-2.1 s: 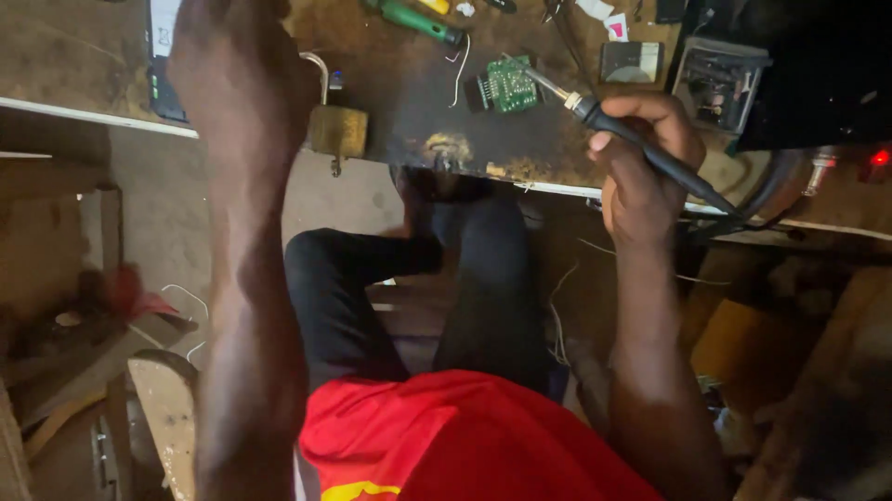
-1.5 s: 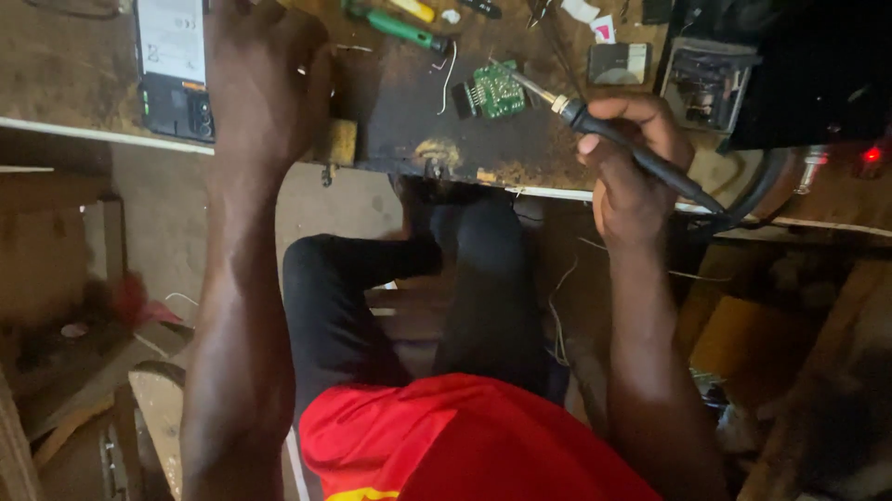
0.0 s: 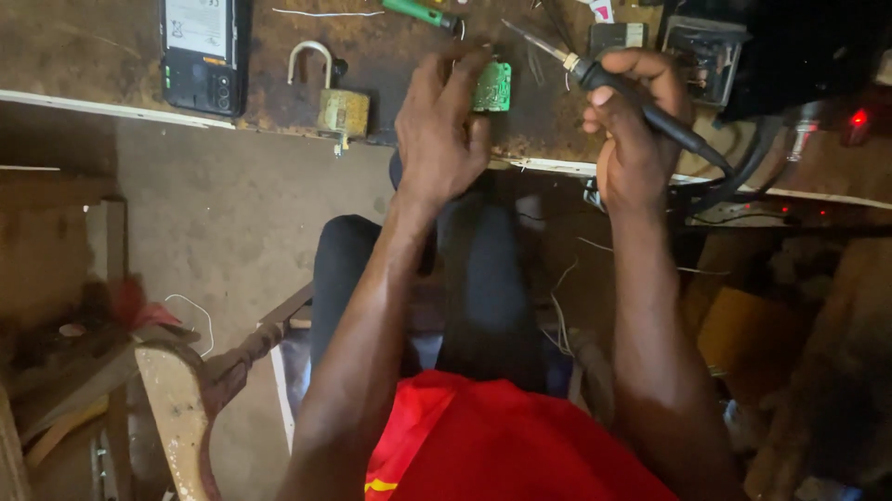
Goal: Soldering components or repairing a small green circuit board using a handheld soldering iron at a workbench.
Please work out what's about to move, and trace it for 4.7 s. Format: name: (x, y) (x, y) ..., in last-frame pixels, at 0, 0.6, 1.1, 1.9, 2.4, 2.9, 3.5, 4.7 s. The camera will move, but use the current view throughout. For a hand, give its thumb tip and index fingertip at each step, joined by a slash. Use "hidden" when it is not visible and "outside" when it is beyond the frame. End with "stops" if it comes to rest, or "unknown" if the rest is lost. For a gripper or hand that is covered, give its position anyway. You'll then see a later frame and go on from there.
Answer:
black-handled soldering iron: (620, 95) (614, 95) (606, 98) (611, 156) (604, 150) (623, 194) (593, 169) (592, 165)
small green circuit board: (491, 86) (497, 83) (496, 76) (490, 76) (484, 63) stops
left hand: (480, 116)/(488, 54) (511, 103)/(489, 46) (502, 106)/(478, 58) (506, 110)/(460, 50) (493, 93)/(455, 53) (487, 91)/(459, 55) (483, 84)/(459, 51) (482, 87)/(458, 47)
right hand: (602, 88)/(611, 65) (594, 89)/(603, 66) (595, 92)/(600, 73) (594, 150)/(613, 131) (591, 157)/(617, 140) (617, 194)/(626, 194) (579, 180)/(598, 155) (573, 180)/(589, 155)

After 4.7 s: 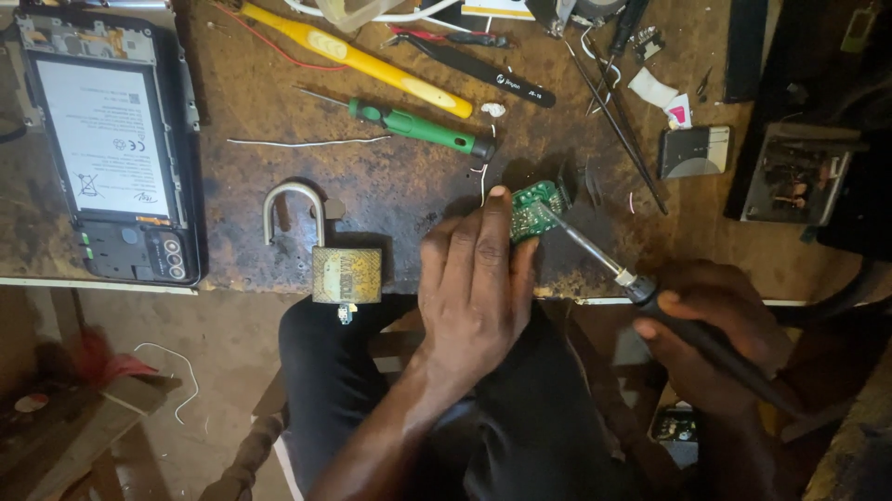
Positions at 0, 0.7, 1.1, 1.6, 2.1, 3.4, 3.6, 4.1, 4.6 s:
black-handled soldering iron: (666, 309) (676, 314) (676, 313) (676, 311) (675, 312) (673, 310) (671, 301) (698, 281) (697, 274)
small green circuit board: (535, 210) (536, 211) (536, 210) (536, 210) (536, 210) (534, 209) (532, 204) (538, 210) (532, 190)
left hand: (534, 238)/(503, 197) (535, 237)/(502, 197) (535, 237)/(503, 196) (534, 236)/(503, 195) (535, 237)/(504, 197) (532, 235)/(501, 196) (531, 233)/(501, 193) (534, 241)/(507, 188) (527, 215)/(509, 173)
right hand: (639, 319)/(664, 300) (644, 323)/(670, 299) (647, 325)/(671, 301) (650, 322)/(673, 301) (645, 321)/(666, 301) (645, 320)/(676, 296) (647, 313)/(678, 292) (679, 285)/(716, 262) (674, 272)/(699, 251)

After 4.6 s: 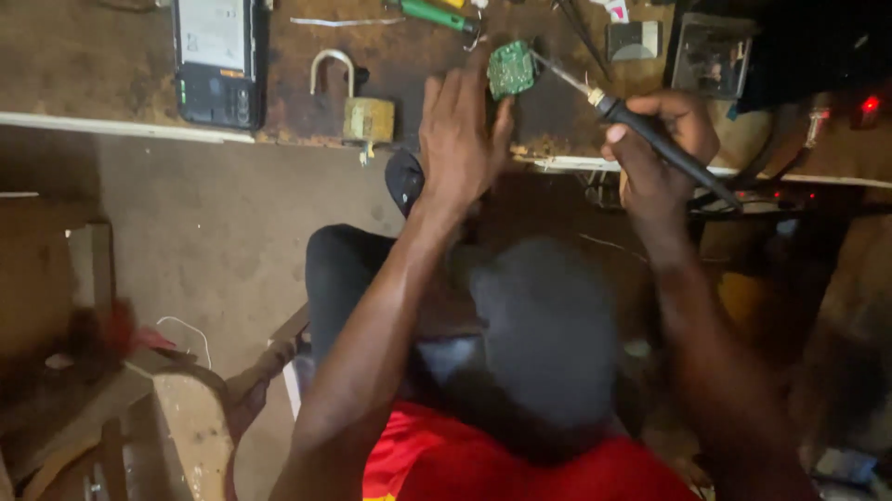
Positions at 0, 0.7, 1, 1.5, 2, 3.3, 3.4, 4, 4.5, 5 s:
black-handled soldering iron: (636, 129) (636, 134) (620, 132) stops
right hand: (617, 126)/(637, 114) (622, 129)/(638, 121) (600, 137)/(616, 123) (584, 139)/(600, 126) (583, 137)/(600, 124) (578, 141)/(594, 129) (580, 141)/(594, 128) (582, 141)/(598, 128) stops

